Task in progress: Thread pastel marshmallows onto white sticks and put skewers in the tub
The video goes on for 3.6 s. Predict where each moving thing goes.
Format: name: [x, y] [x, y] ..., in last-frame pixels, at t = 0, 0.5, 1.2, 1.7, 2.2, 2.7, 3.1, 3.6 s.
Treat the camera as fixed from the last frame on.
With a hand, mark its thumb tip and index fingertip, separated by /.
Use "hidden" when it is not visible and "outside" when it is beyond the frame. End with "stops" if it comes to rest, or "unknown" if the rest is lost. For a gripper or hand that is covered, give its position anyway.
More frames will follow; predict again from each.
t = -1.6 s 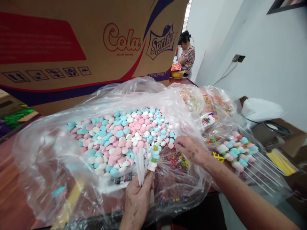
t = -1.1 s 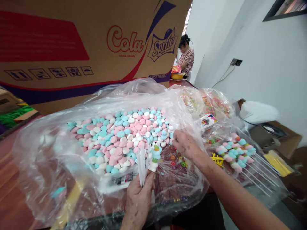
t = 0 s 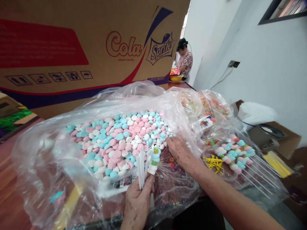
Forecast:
bundle of white sticks: [141, 169] [144, 169] [150, 169] [149, 169] [148, 169] [146, 171] [144, 171] [142, 169]
blue marshmallow: hidden hidden [164, 147] [165, 146] [163, 150] [164, 151] [163, 152] [160, 155]
right hand: [171, 145]/[167, 143] [173, 149]/[169, 149] [167, 145]/[168, 143] [167, 145]/[169, 142] [165, 150]/[163, 148] [167, 150]/[161, 148] [166, 151]/[160, 147] [166, 159]/[156, 151]

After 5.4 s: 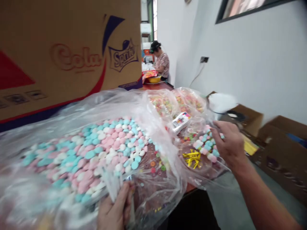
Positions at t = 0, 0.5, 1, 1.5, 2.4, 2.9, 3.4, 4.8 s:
bundle of white sticks: [113, 185] [114, 190] [107, 192] [111, 190] [111, 191] [111, 190] hidden [128, 183]
marshmallow skewer with orange and red gummy rings: hidden [126, 186] [125, 183] [127, 184] [127, 184] [127, 184] hidden [140, 174]
left hand: [130, 183]/[131, 196] [128, 192]/[132, 215] [124, 190]/[129, 191] [126, 190]/[131, 189] stops
right hand: [209, 132]/[207, 126] [128, 180]/[130, 188] [146, 151]/[139, 147] [150, 159]/[144, 151] [148, 161]/[146, 161] [150, 160]/[146, 161] [151, 156]/[148, 159] [140, 156]/[141, 152]

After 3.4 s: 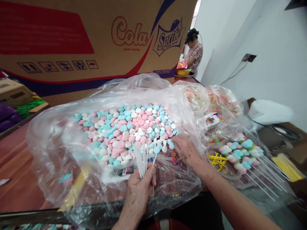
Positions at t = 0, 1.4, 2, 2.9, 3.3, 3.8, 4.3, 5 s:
bundle of white sticks: hidden [152, 160] [151, 161] [147, 161] [146, 160] [146, 160] [154, 162] [155, 161]
marshmallow skewer with orange and red gummy rings: hidden [164, 156] [161, 158] [157, 159] [157, 158] [157, 158] [164, 161] [163, 160]
pink marshmallow: hidden [171, 141] [166, 143] [157, 162] [156, 162] [156, 163] [161, 165] [161, 164]
blue marshmallow: hidden [173, 136] [169, 141] [158, 158] [157, 158] [157, 157] [163, 161] [162, 160]
orange gummy ring: hidden hidden hidden hidden hidden hidden [176, 145] [169, 146]
right hand: [175, 143]/[172, 145] [172, 139]/[172, 136] [171, 145]/[165, 139] [173, 149]/[167, 146] [175, 152]/[175, 157] [175, 158]/[173, 161] [176, 147]/[175, 145] [174, 150]/[170, 147]

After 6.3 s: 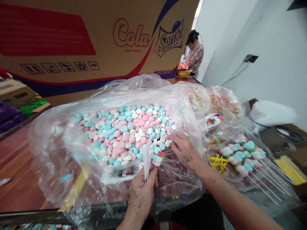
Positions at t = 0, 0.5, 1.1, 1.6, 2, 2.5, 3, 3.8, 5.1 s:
bundle of white sticks: [147, 162] [147, 162] [147, 162] [147, 162] [153, 162] [154, 163] [153, 163] [152, 161] [146, 161]
white marshmallow: [168, 143] [171, 148] [169, 147] [171, 144] [172, 141] [172, 140] [170, 142] [166, 145] [160, 152]
right hand: [173, 143]/[165, 141] [175, 147]/[169, 145] [172, 150]/[168, 150] [171, 152]/[167, 152] [174, 141]/[175, 139] [175, 140]/[175, 138] [171, 143]/[168, 139] [172, 148]/[165, 142] [179, 146]/[175, 146]

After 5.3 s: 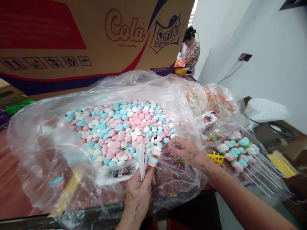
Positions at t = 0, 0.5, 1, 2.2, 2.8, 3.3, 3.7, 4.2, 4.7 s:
bundle of white sticks: [141, 161] [142, 161] [142, 161] [154, 162] [153, 162] [152, 164] [152, 164] [148, 162] [142, 162]
marshmallow skewer with orange and red gummy rings: [154, 157] [155, 155] [155, 156] [162, 160] [162, 160] [162, 160] [162, 160] [159, 159] [155, 157]
pink marshmallow: [152, 164] [152, 163] [153, 164] [158, 167] [158, 167] [158, 167] [158, 167] [155, 166] [152, 165]
blue marshmallow: [153, 160] [153, 159] [154, 160] [160, 163] [160, 164] [160, 164] [160, 163] [157, 162] [153, 161]
orange gummy ring: [155, 157] [155, 155] [156, 156] [162, 160] [162, 160] [162, 160] [162, 160] [159, 159] [155, 158]
white marshmallow: [156, 151] [157, 150] [157, 151] [165, 155] [165, 156] [165, 155] [165, 155] [162, 154] [156, 153]
red gummy ring: [171, 150] hidden hidden [172, 143] [171, 144] [171, 144] [171, 144] [165, 147] [158, 147]
left hand: [154, 166]/[155, 169] [154, 166]/[155, 176] [155, 166]/[155, 175] [157, 171]/[160, 171] [158, 170]/[161, 169] [157, 171]/[161, 169] [157, 171]/[159, 177] [156, 169]/[155, 182] [154, 166]/[154, 178]
right hand: [172, 149]/[170, 148] [175, 149]/[171, 150] [171, 152]/[167, 153] [172, 144]/[171, 139] [176, 146]/[170, 142] [175, 146]/[173, 143] [175, 146]/[172, 146] [169, 149]/[166, 149] [170, 143]/[165, 141]

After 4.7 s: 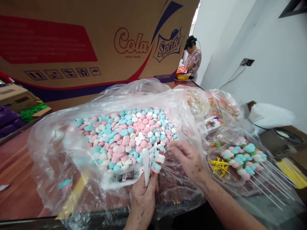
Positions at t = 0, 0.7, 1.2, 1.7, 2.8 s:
bundle of white sticks: [146, 167] [139, 164] [140, 165] [141, 166] [155, 166]
marshmallow skewer with orange and red gummy rings: [158, 162] [153, 159] [154, 160] [155, 161] [163, 164]
orange gummy ring: [158, 163] [153, 159] [154, 161] [156, 161] [164, 164]
white marshmallow: [160, 158] [154, 154] [156, 155] [157, 156] [165, 160]
red gummy ring: [162, 153] [155, 148] [156, 149] [158, 150] [167, 154]
blue marshmallow: hidden [170, 157] [170, 157] [170, 158] [173, 147]
left hand: [157, 171]/[158, 184] [155, 170]/[153, 174] [153, 170]/[155, 177] [155, 170]/[156, 178] [159, 174]/[160, 185]
right hand: [173, 149]/[169, 146] [168, 149]/[162, 145] [181, 155]/[175, 154] [173, 158]/[170, 160] [174, 144]/[170, 140]

